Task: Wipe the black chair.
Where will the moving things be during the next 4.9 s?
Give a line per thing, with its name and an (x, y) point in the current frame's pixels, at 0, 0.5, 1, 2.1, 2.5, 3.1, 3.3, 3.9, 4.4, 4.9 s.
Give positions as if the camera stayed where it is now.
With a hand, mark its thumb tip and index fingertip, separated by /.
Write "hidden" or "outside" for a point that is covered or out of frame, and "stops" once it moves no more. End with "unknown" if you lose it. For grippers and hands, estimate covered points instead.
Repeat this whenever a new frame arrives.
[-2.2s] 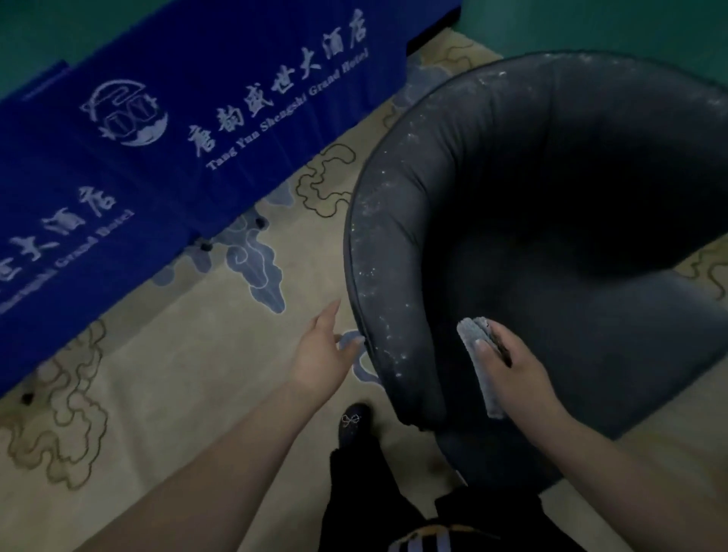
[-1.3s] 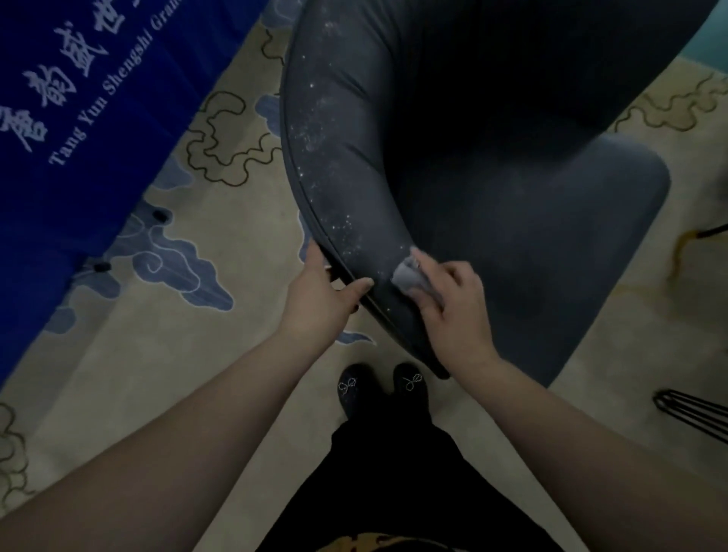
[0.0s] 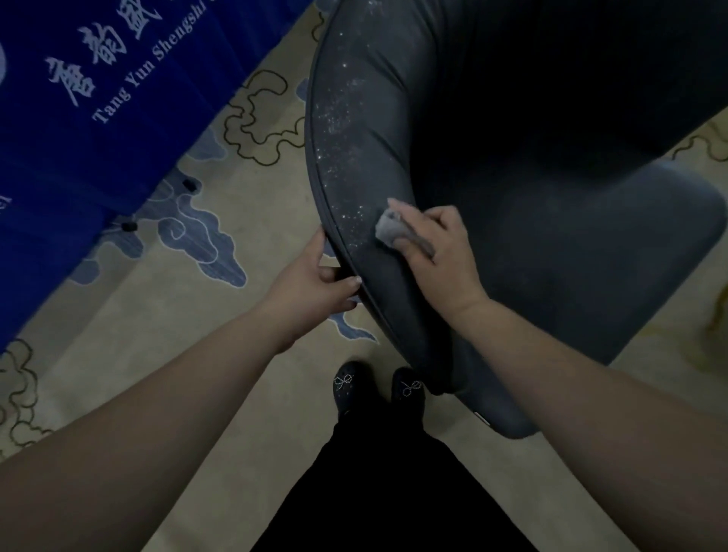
small grey cleaning cloth: (395, 230) (429, 219) (412, 210) (343, 220) (326, 170) (331, 157) (319, 88) (336, 79) (348, 46) (363, 71)
left hand: (360, 276)/(346, 215) (369, 285)/(347, 218) (371, 285)/(342, 215) (369, 269)/(322, 208) (370, 255)/(320, 199) (357, 206)/(324, 160) (344, 176)/(314, 119) (336, 135)/(317, 65) stops
right hand: (397, 237)/(392, 198) (424, 225)/(427, 191) (413, 220)/(415, 180) (355, 233)/(328, 206) (334, 186)/(314, 155) (340, 168)/(321, 140) (323, 97)/(311, 72) (343, 91)/(330, 58) (352, 54)/(345, 24) (367, 84)/(362, 49)

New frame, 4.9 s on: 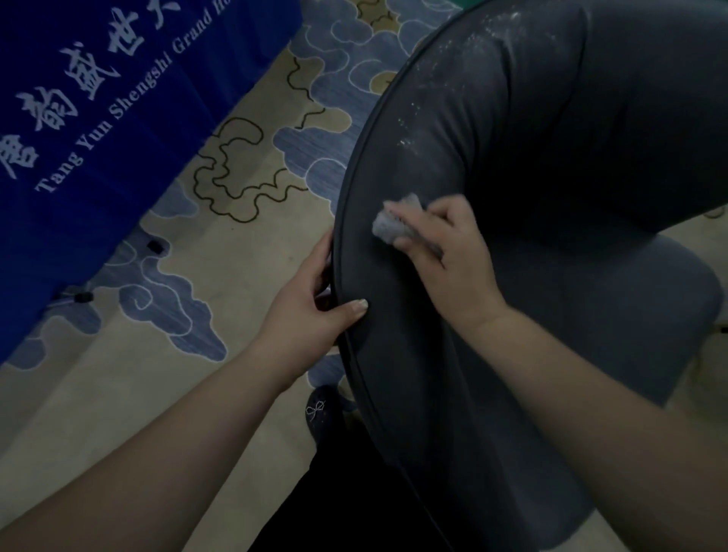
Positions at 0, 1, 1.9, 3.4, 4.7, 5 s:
small grey cleaning cloth: (397, 222) (442, 287) (396, 95) (487, 15) outside outside
left hand: (363, 300)/(343, 220) (359, 272)/(345, 216) (347, 157)/(350, 146) (380, 162)/(357, 116) outside/(462, 39) outside/(470, 32)
right hand: (401, 236)/(395, 198) (437, 299)/(449, 259) (398, 102)/(389, 70) (484, 19)/outside outside outside

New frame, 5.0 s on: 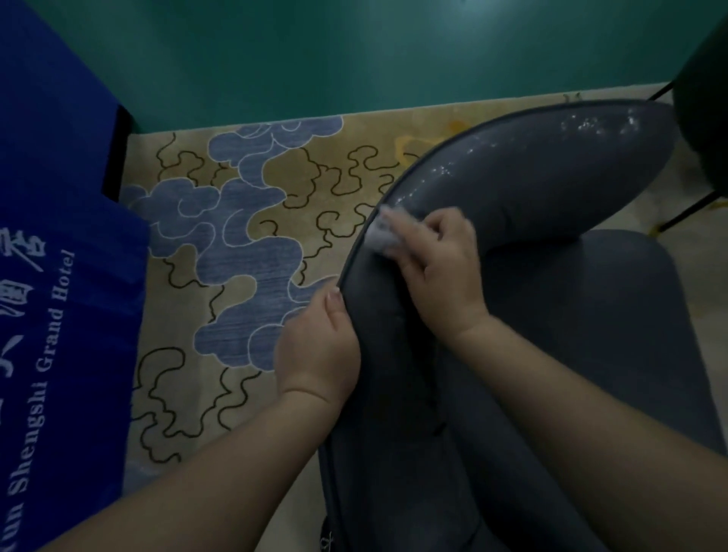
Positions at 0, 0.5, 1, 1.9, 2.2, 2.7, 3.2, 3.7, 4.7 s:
small grey cleaning cloth: (386, 232) (387, 262) (385, 259) (416, 175) (444, 164) (493, 130) (555, 115) (669, 116) (637, 120)
left hand: (328, 286)/(346, 287) (328, 289)/(347, 302) (329, 288)/(341, 289) (391, 189)/(407, 201) (426, 164)/(437, 149) (462, 137)/(484, 118) (520, 136)/(532, 106) (553, 118)/(557, 111) (552, 110)/(558, 109)
right hand: (396, 240)/(391, 204) (397, 265)/(393, 234) (392, 264)/(385, 232) (421, 176)/(424, 152) (435, 176)/(447, 145) (487, 138)/(497, 112) (553, 119)/(573, 99) (668, 115)/(700, 100) (634, 124)/(664, 103)

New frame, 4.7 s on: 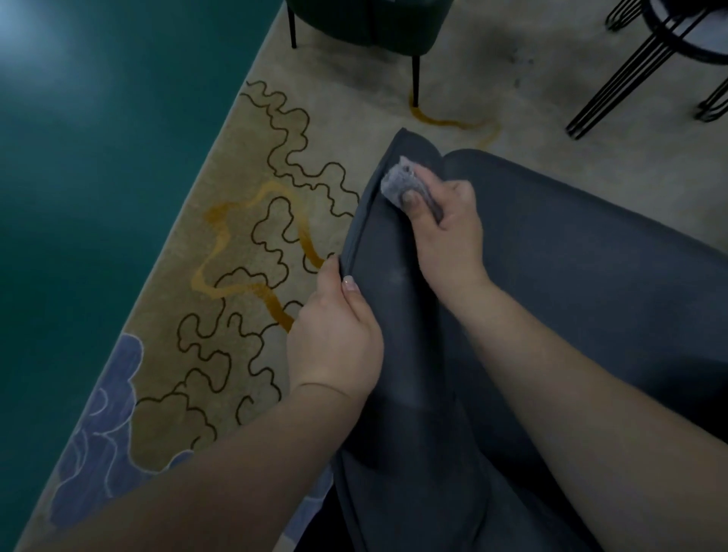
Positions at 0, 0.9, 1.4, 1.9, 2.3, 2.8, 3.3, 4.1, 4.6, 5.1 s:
small grey cleaning cloth: (404, 186) (391, 217) (424, 154) (428, 132) (421, 262) (454, 405) (400, 331) (269, 96) outside outside
left hand: (347, 277)/(338, 251) (350, 273)/(340, 245) (352, 276)/(340, 247) (351, 277)/(340, 251) (347, 275)/(339, 251) (352, 294)/(333, 264) (188, 373)/(206, 303) (62, 104)/(99, 83) outside outside
right hand: (406, 191)/(405, 154) (397, 225)/(399, 179) (422, 162)/(431, 128) (430, 139)/(435, 115) (422, 276)/(432, 233) (457, 411)/(452, 371) (399, 344)/(417, 283) (252, 84)/(293, 79) outside outside

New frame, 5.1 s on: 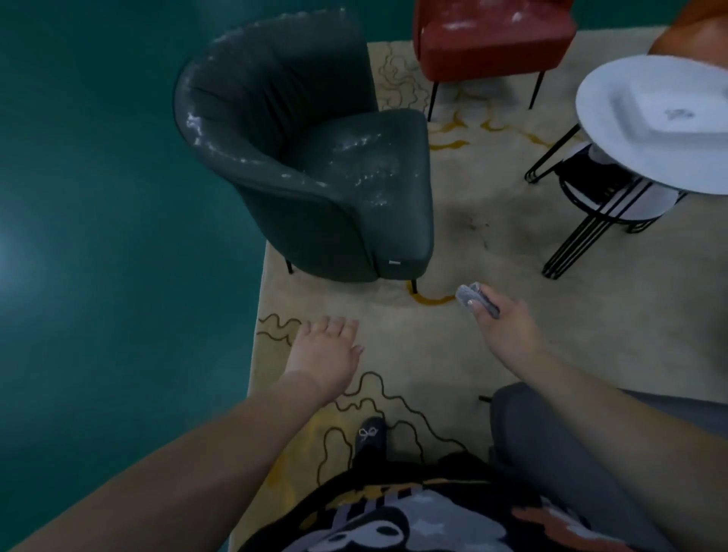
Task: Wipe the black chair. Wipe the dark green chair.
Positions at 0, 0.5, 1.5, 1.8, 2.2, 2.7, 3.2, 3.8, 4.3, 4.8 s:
small grey cleaning cloth: (474, 298) (507, 202) (435, 65) (390, 69) (371, 93) (357, 178) (356, 208) (355, 209) (352, 204) (360, 205)
left hand: (360, 341)/(354, 315) (422, 231)/(415, 213) (389, 132)/(372, 130) (377, 135)/(356, 140) (391, 159)/(374, 172) (387, 217)/(371, 227) (387, 223)/(371, 233) (390, 227)/(374, 233) (400, 223)/(383, 231) (404, 216)/(386, 227)
right hand: (471, 300)/(476, 286) (505, 201)/(507, 193) (436, 65)/(430, 63) (391, 67)/(382, 69) (373, 90)/(359, 92) (360, 177)/(346, 178) (361, 205)/(349, 210) (355, 206)/(347, 212) (352, 201)/(344, 205) (363, 202)/(354, 206)

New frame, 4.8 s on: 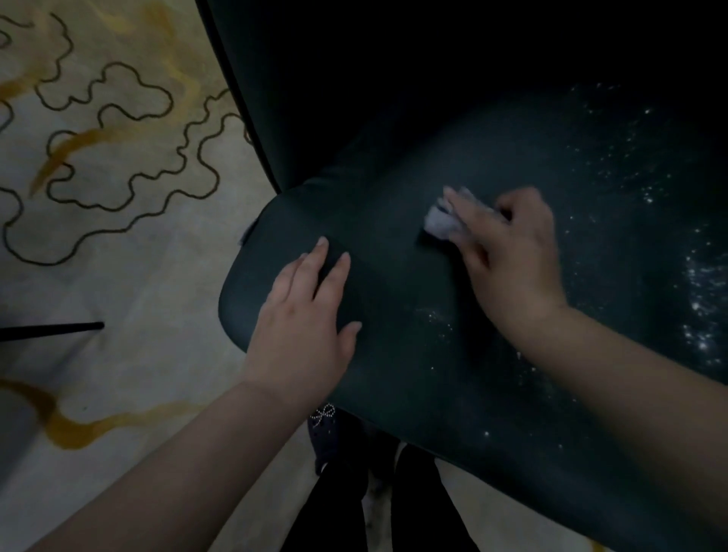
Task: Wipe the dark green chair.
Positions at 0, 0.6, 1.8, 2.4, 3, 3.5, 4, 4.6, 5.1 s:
small grey cleaning cloth: (450, 216) (419, 266) (487, 338) (504, 265) (493, 196) (498, 137) (560, 127) (580, 125) (589, 137)
left hand: (358, 323)/(343, 252) (356, 323)/(340, 257) (368, 311)/(365, 263) (350, 285)/(351, 237) (427, 217)/(421, 164) (469, 165)/(464, 110) (481, 182)/(476, 132) (519, 184)/(528, 139) (520, 185)/(531, 135)
right hand: (459, 234)/(448, 189) (427, 289)/(409, 245) (493, 341)/(471, 315) (500, 285)/(501, 237) (488, 220)/(492, 169) (495, 163)/(496, 108) (549, 152)/(569, 99) (582, 151)/(593, 90) (592, 166)/(604, 107)

